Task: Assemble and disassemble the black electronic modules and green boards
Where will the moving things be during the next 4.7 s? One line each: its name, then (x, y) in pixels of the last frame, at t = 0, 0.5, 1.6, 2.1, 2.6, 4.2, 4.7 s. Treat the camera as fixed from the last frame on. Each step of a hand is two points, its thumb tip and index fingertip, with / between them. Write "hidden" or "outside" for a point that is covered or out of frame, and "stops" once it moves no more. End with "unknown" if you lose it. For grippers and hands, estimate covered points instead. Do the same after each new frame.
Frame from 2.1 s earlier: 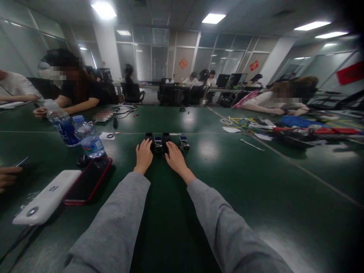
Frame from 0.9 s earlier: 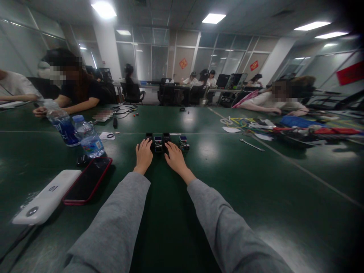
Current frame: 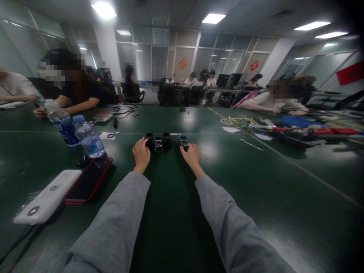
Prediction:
green circuit board with screen: (184, 143) (180, 142) (179, 142) (178, 141) (182, 141) (362, 238) hidden
right hand: (181, 148)/(187, 144) (177, 148)/(183, 143) (178, 147)/(182, 144) (184, 147)/(185, 141) (183, 146)/(186, 145) (278, 193)/(298, 171) (167, 151)/(166, 143)

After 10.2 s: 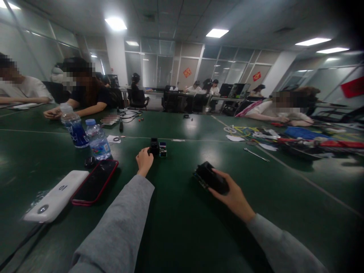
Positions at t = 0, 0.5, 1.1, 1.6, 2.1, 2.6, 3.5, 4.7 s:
black module casing: (154, 146) (154, 146) (154, 146) (154, 146) (154, 146) (160, 149) (166, 156) (171, 150)
green circuit board with screen: (163, 149) (163, 149) (163, 149) (163, 149) (163, 148) (171, 148) (173, 147) hidden
black module casing: (213, 177) (189, 163) (174, 177) (169, 179) stops
green circuit board with screen: (201, 180) (179, 172) hidden hidden hidden hidden hidden hidden
left hand: (150, 153)/(150, 148) (150, 153)/(150, 148) (150, 153)/(150, 148) (150, 153)/(150, 148) (154, 154)/(154, 144) (162, 153)/(163, 149) (161, 150)/(160, 146) (158, 148)/(158, 145)
right hand: (213, 188)/(215, 171) (188, 170)/(192, 155) (175, 190)/(172, 170) (180, 170)/(175, 164) (165, 160)/(164, 152) (174, 156)/(175, 153) (163, 163)/(166, 149) (172, 158)/(171, 146)

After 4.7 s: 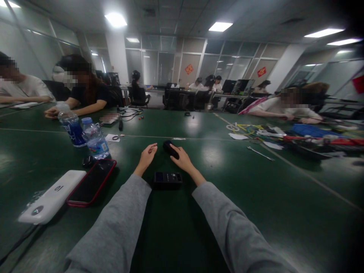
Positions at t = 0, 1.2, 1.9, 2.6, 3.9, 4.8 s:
black module casing: (171, 149) (162, 150) (166, 149) stops
left hand: (157, 148)/(157, 144) (159, 149)/(153, 142) (168, 155)/(163, 148) (164, 151)/(160, 145) (165, 153)/(162, 148) (167, 156)/(164, 148)

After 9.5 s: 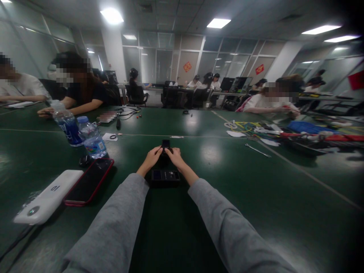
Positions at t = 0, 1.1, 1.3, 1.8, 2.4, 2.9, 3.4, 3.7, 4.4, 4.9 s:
black module casing: (166, 149) (165, 149) (169, 146) (176, 149) (172, 148) stops
black module casing: (166, 177) (166, 177) (166, 177) (166, 177) (166, 177) (166, 177) (166, 177) (166, 177) (156, 170) (163, 163)
left hand: (164, 149)/(165, 147) (160, 153)/(164, 146) (160, 153)/(164, 145) (159, 152)/(162, 145) (160, 150)/(162, 144) (166, 156)/(166, 145) (165, 151)/(163, 143) (155, 145)/(158, 143) (153, 149)/(155, 148) (158, 152)/(162, 154)
right hand: (165, 148)/(166, 149) (161, 156)/(168, 141) (166, 152)/(174, 138) (174, 152)/(180, 143) (169, 154)/(174, 143) (170, 149)/(175, 143) (172, 147)/(177, 142) (173, 152)/(172, 147) (158, 180)/(160, 165) (165, 172)/(167, 159)

